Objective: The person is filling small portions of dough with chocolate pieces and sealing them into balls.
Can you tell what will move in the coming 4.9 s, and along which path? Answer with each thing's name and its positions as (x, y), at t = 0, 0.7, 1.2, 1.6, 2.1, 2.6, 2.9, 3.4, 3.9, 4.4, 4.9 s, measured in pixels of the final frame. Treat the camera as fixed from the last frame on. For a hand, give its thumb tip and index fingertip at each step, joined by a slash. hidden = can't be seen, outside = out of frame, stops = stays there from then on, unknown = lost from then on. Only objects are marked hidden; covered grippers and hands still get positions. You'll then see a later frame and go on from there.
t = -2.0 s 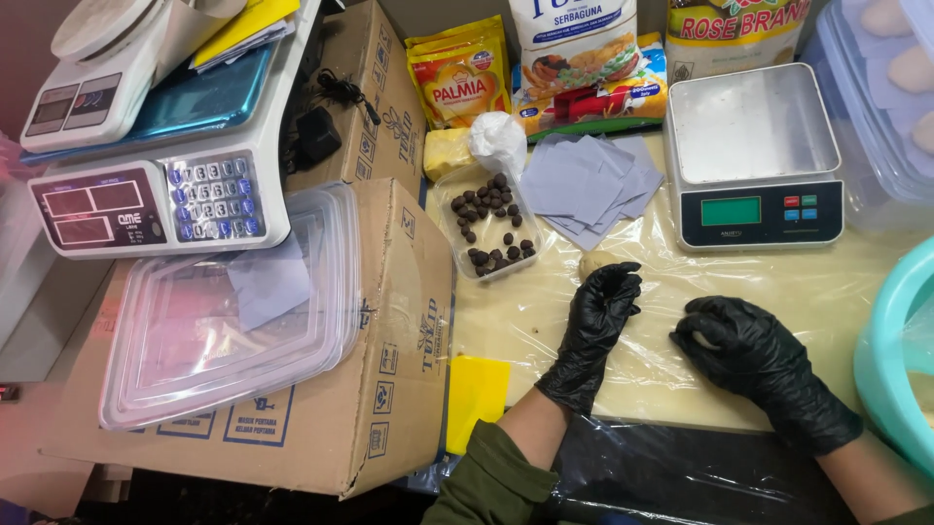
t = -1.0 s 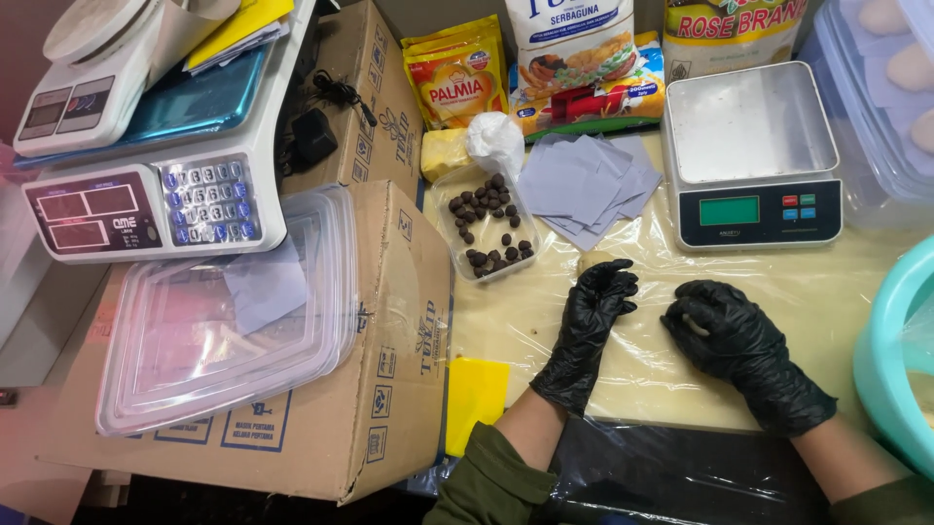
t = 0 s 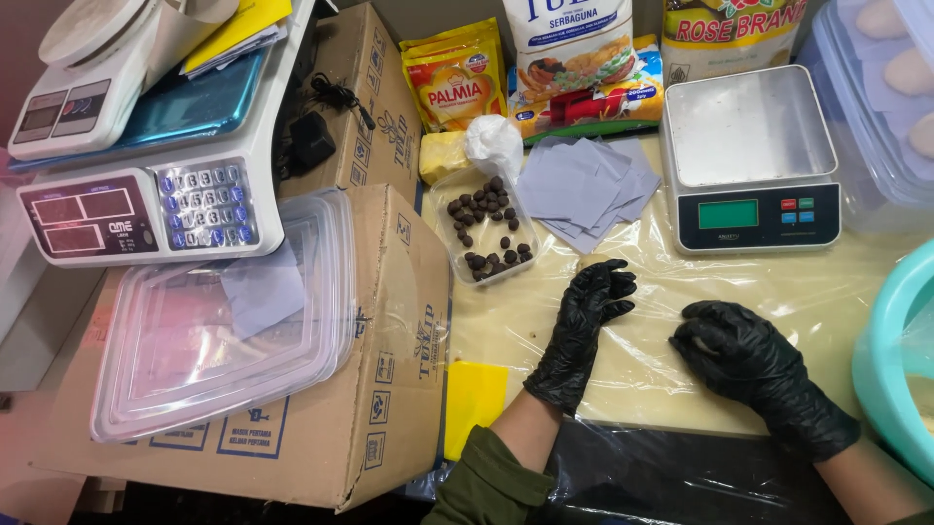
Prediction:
round dough ball: (703, 344) (697, 339) hidden hidden hidden (705, 336) (705, 339) (705, 344) (709, 333) (702, 324) (700, 319)
left hand: (607, 283)/(620, 264) (587, 265)/(623, 257) (587, 264)/(625, 256) (589, 266)/(624, 256) (595, 270)/(626, 257) (599, 270)/(628, 260) (600, 273)/(629, 259) (607, 277)/(630, 259) stops
right hand: (679, 343)/(681, 331) (670, 339)/(673, 327) (674, 354)/(669, 338) (665, 354)/(661, 342) (679, 344)/(675, 330) (677, 333)/(686, 317) (669, 349)/(668, 337) (680, 344)/(682, 331) (682, 327)/(692, 312) (675, 315)/(683, 307) (675, 311)/(681, 294)

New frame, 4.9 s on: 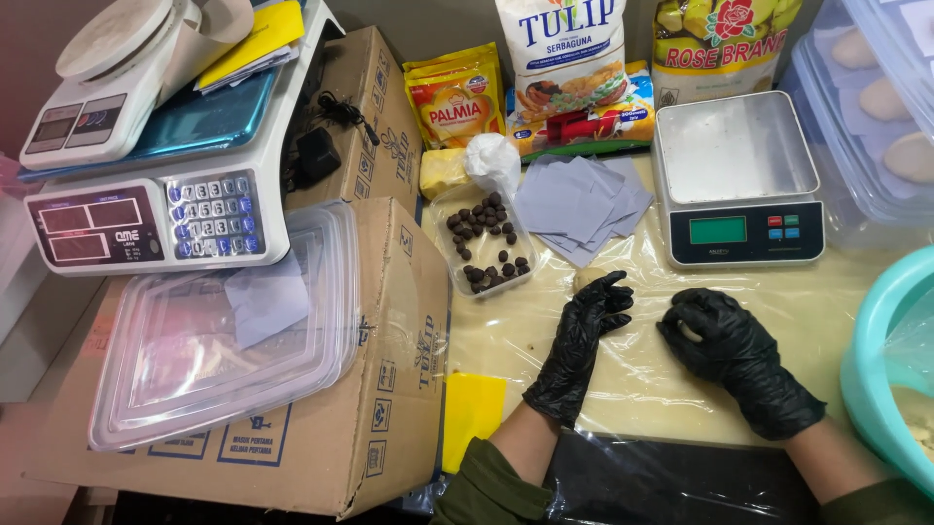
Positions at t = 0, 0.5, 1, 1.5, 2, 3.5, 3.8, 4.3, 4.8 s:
left hand: (605, 292)/(623, 273) (604, 291)/(622, 271) (602, 291)/(622, 271) (605, 293)/(622, 272) (602, 293)/(623, 272) (605, 291)/(624, 273) (605, 295)/(624, 276) (616, 286)/(631, 264) (605, 278)/(629, 245)
right hand: (667, 324)/(673, 306) (772, 293)/(739, 275) (698, 343)/(684, 306) (678, 338)/(661, 305) (680, 330)/(671, 292) (661, 346)/(666, 334) (664, 355)/(654, 340) (660, 344)/(658, 325) (654, 357)/(649, 346)

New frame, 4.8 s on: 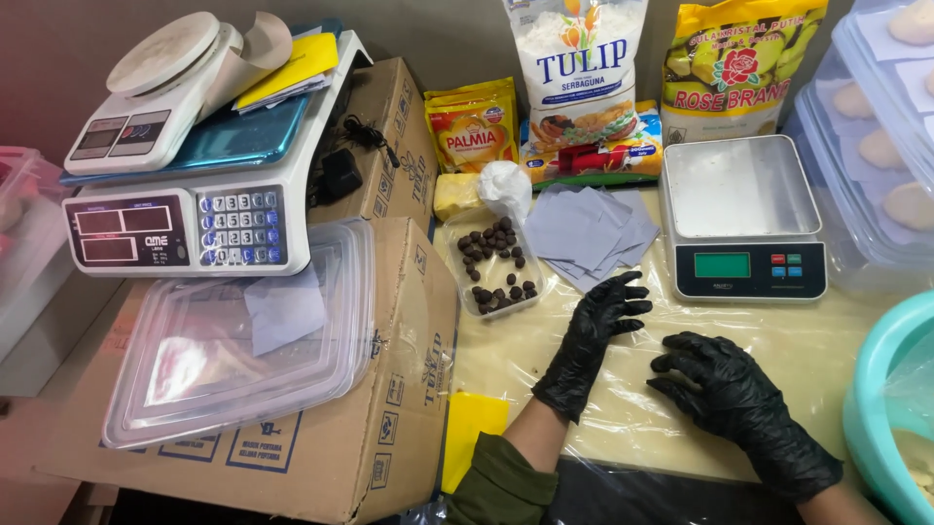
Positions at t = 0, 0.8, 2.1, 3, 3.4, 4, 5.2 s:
pale blue-grey paper square: hidden (604, 222) (638, 322) stops
left hand: (612, 304)/(636, 274) (641, 296)/(635, 277) (642, 310)/(641, 294) (645, 309)/(638, 291) (643, 312)/(631, 292) (641, 308)/(630, 288) (602, 321)/(620, 306)
right hand: (658, 385)/(653, 374) (611, 234)/(609, 207) (675, 384)/(677, 367) (672, 379)/(682, 337) (675, 380)/(681, 342) (651, 393)/(654, 368) (662, 394)/(657, 377)

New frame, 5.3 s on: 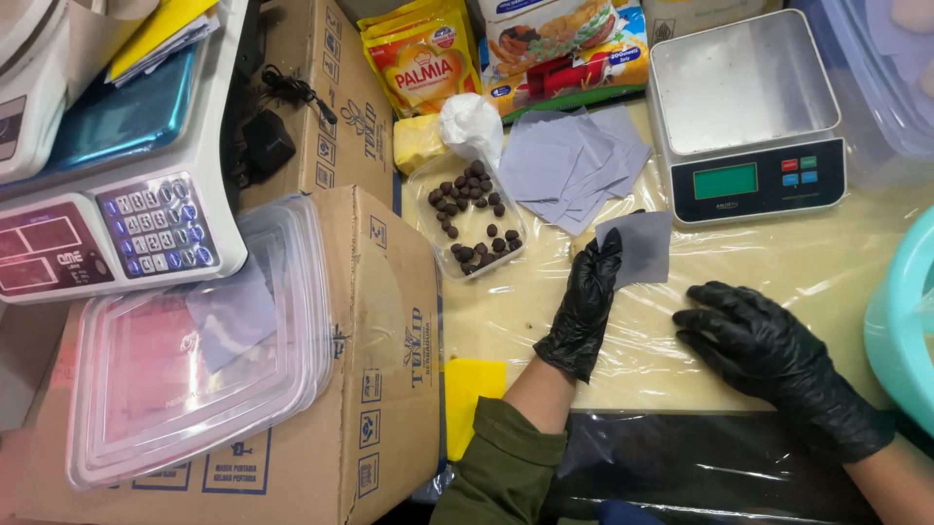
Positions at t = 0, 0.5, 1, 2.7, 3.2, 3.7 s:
right hand: (680, 333)/(676, 315) (686, 319)/(686, 302) (678, 315)/(677, 296) (694, 314)/(693, 296) (692, 315)/(693, 287) (688, 309)/(689, 291)

